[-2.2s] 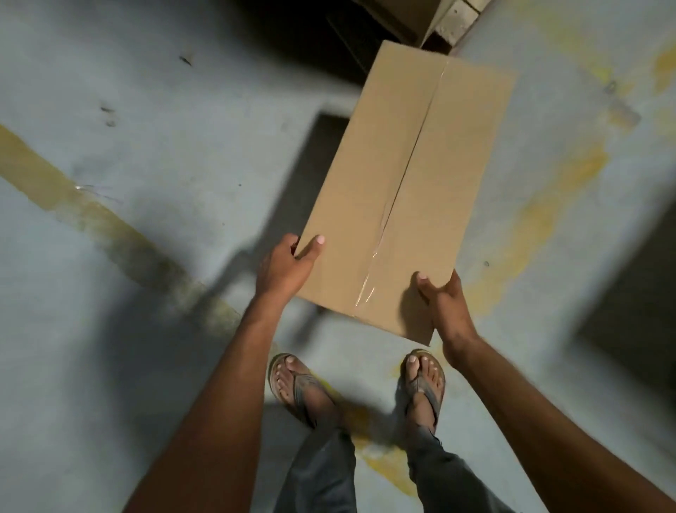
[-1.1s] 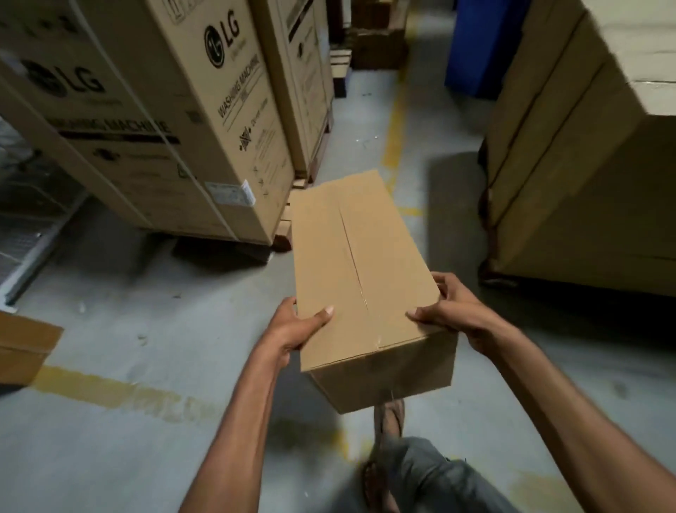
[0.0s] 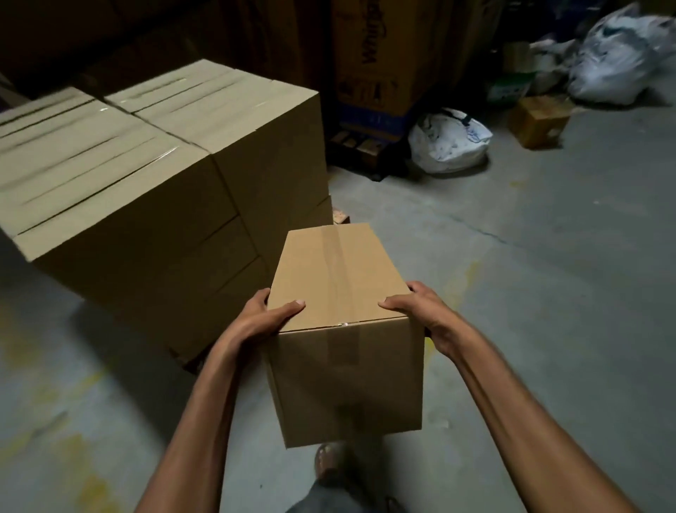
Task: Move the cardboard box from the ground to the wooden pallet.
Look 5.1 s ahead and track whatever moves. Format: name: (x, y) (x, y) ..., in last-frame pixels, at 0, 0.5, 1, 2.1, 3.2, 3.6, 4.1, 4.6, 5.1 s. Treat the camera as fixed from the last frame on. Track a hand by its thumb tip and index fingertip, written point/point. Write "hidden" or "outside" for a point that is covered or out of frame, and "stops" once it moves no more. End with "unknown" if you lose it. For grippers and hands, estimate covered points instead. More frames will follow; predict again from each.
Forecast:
taped cardboard box: (343, 323) (402, 161) (436, 64) (344, 10) (250, 23) (223, 34) (173, 64) (151, 96) (158, 113)
left hand: (307, 295)/(284, 286) (363, 183)/(351, 164) (418, 89)/(395, 68) (364, 25)/(329, 19) (255, 1)/(238, 3) (212, 1)/(200, 10) (181, 20)/(169, 22) (173, 41)/(160, 39) (181, 56)/(171, 64)
right hand: (381, 298)/(389, 285) (427, 200)/(441, 170) (463, 103)/(472, 71) (388, 17)/outside outside outside (182, 8)/(170, 7) (161, 31)/(144, 30) (169, 44)/(151, 47)

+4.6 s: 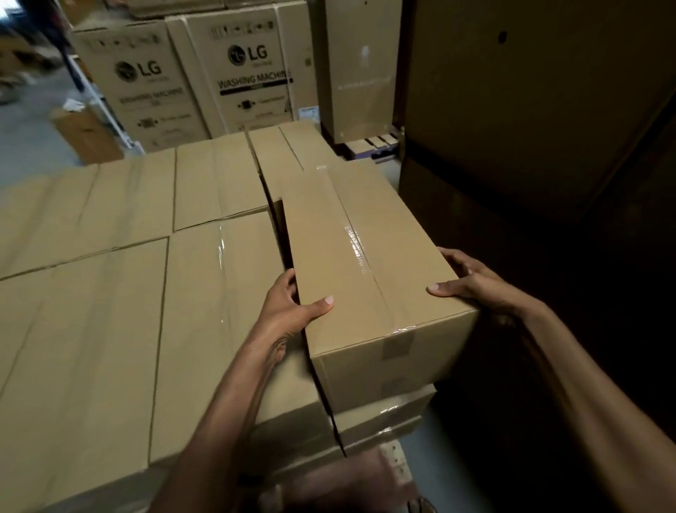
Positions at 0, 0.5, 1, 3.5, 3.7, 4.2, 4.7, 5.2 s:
taped cardboard box: (370, 280) (363, 287) (355, 286) (369, 320) stops
brown cardboard box: (382, 415) (382, 415) (382, 415) hidden hidden hidden (371, 426) (384, 423)
left hand: (331, 307)/(306, 273) (338, 330)/(299, 302) (363, 373)/(334, 321) unknown
right hand: (429, 288)/(430, 249) (423, 313)/(420, 271) (412, 340)/(415, 288) unknown

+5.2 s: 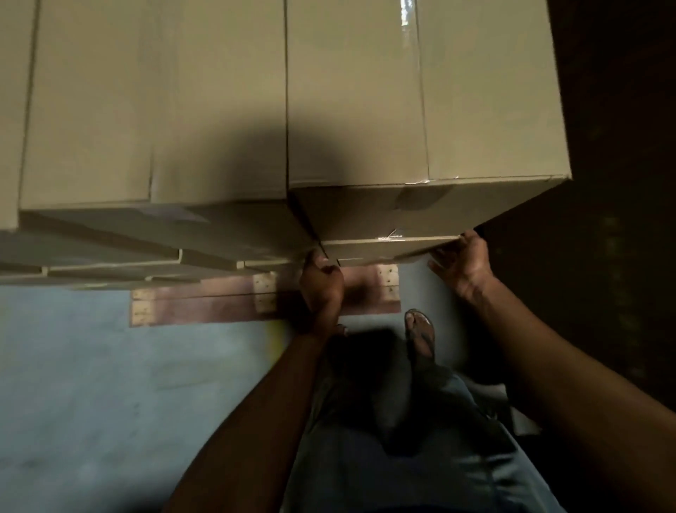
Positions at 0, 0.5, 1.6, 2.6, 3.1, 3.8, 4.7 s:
taped cardboard box: (423, 116) (423, 116) (423, 116) (423, 116) (423, 116) (425, 19) (472, 9)
taped cardboard box: (158, 122) (158, 122) (158, 122) (183, 53) (189, 47) (166, 45) (166, 45)
left hand: (332, 268)/(329, 259) (345, 273)/(337, 257) (330, 269)/(331, 262) (157, 244)/(95, 235) (167, 244)/(113, 231) (284, 120)/(267, 100) (371, 215)/(352, 140)
right hand: (460, 228)/(440, 232) (465, 216)/(447, 226) (443, 231)/(427, 236) (270, 233)/(268, 167) (315, 236)/(266, 135) (436, 80)/(511, 45) (451, 272)/(461, 264)

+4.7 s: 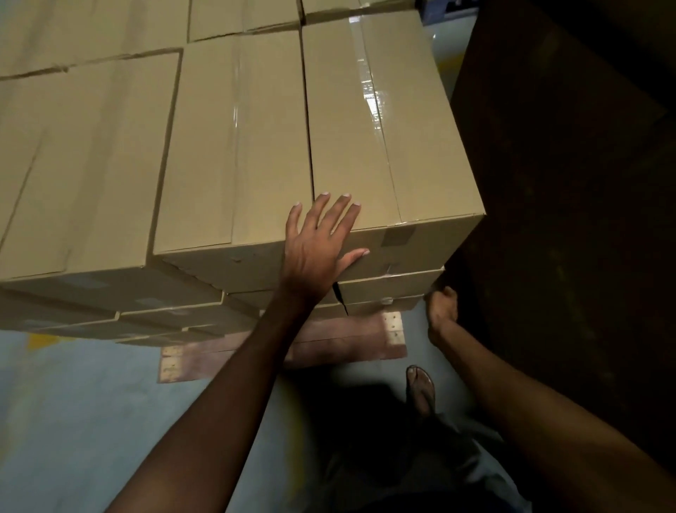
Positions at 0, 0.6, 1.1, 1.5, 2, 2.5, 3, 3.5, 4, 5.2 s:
left hand: (363, 247)/(348, 203) (365, 236)/(349, 203) (341, 245)/(318, 194) (328, 247)/(316, 191) (313, 242)/(299, 196) (137, 279)/(110, 242) (143, 267)/(133, 227) (110, 274)/(96, 235) outside outside
right hand: (432, 298)/(441, 293) (419, 293)/(424, 274) (490, 212)/(469, 214) (449, 178)/(462, 189) (365, 181)/(393, 162) (186, 284)/(173, 223) (205, 267)/(171, 217) (115, 287)/(125, 235) outside outside

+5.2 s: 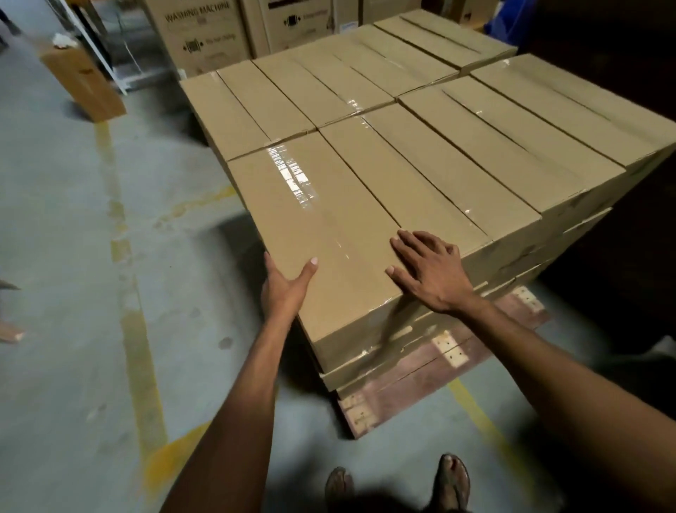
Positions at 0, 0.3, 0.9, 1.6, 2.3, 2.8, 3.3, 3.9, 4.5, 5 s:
left hand: (317, 258)/(272, 254) (374, 265)/(344, 224) (448, 273)/(451, 237) (449, 269)/(450, 241) (441, 347)/(416, 324) (450, 339)/(409, 322) (444, 342)/(406, 323) (442, 336)/(404, 325) (445, 340)/(408, 321) (443, 330)/(404, 314)
right hand: (390, 268)/(394, 238) (439, 278)/(439, 265) (451, 314)/(432, 319) (447, 315)/(433, 320) (468, 308)/(472, 298) (477, 290)/(485, 280) (480, 300)/(480, 283) (485, 305)/(483, 284) (491, 302)/(489, 281) (487, 300)/(491, 278)

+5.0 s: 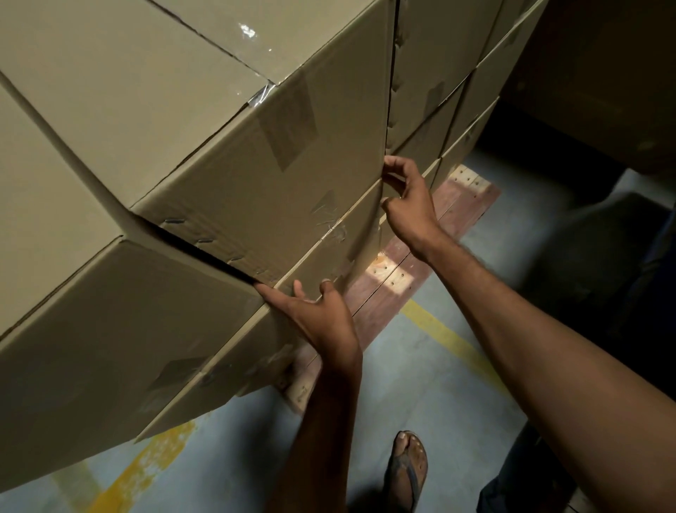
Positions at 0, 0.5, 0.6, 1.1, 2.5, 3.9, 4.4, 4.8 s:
brown cardboard box: (222, 370) (222, 370) (222, 370) (200, 399) (203, 402) (220, 384) (246, 328) (246, 328)
left hand: (326, 282)/(253, 279) (325, 304)/(272, 291) (312, 320)/(276, 305) (184, 431)/(128, 450) (117, 426)/(91, 414) (125, 443)/(108, 428) (243, 405)/(229, 391) (259, 397)/(234, 386)
right hand: (385, 208)/(382, 168) (374, 250)/(376, 216) (355, 289)/(348, 258) (266, 358)/(264, 309) (249, 340)/(247, 281) (282, 316)/(266, 288) (313, 352)/(310, 315) (304, 350)/(307, 306)

